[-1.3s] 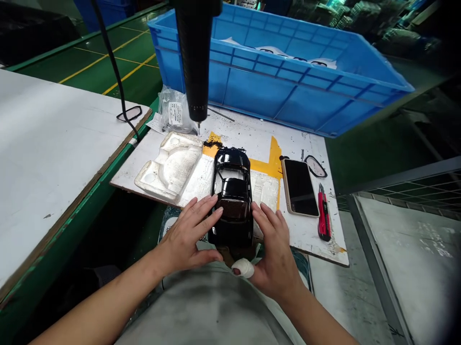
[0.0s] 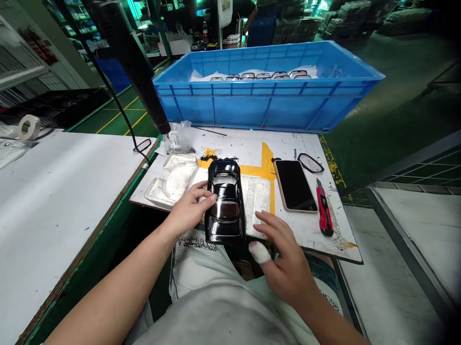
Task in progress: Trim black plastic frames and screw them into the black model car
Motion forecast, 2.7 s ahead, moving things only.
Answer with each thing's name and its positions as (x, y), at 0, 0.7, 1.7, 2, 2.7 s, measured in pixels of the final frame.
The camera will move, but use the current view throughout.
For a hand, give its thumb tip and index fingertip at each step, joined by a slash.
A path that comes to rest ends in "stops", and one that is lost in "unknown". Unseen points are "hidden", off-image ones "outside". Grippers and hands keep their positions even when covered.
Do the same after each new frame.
left hand: (217, 195)/(216, 203) (218, 203)/(217, 200) (219, 221)/(216, 195) (212, 206)/(217, 197) (211, 198)/(218, 197)
right hand: (253, 246)/(253, 228) (232, 197)/(229, 185) (235, 212)/(239, 222) (232, 242)/(219, 214) (228, 248)/(237, 203)

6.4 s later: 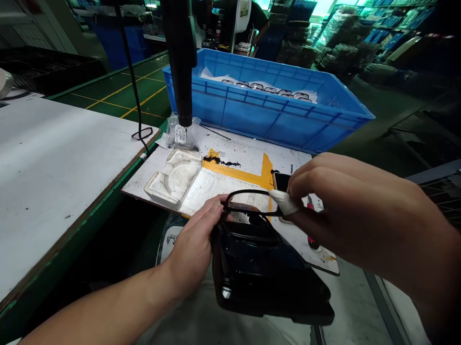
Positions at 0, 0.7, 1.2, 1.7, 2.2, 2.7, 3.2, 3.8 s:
black model car: (261, 264) (251, 251) (248, 243) (256, 256) (262, 275) (246, 239) (244, 248) (244, 238)
black plastic window frame: (252, 202) (248, 201) (247, 193) (243, 221) (258, 249) (250, 254) (248, 256) (244, 251)
left hand: (224, 196)/(239, 194) (222, 204)/(236, 206) (209, 195)/(239, 191) (216, 192)/(234, 199) (225, 213)/(234, 226) (250, 262)/(242, 208) (245, 275)/(243, 221) (242, 270)/(248, 215)
right hand: (291, 201)/(300, 207) (247, 211)/(240, 199) (250, 203)/(243, 185) (290, 209)/(259, 188) (280, 197)/(254, 195) (251, 223)/(259, 211) (270, 222)/(257, 196) (278, 243)/(276, 183)

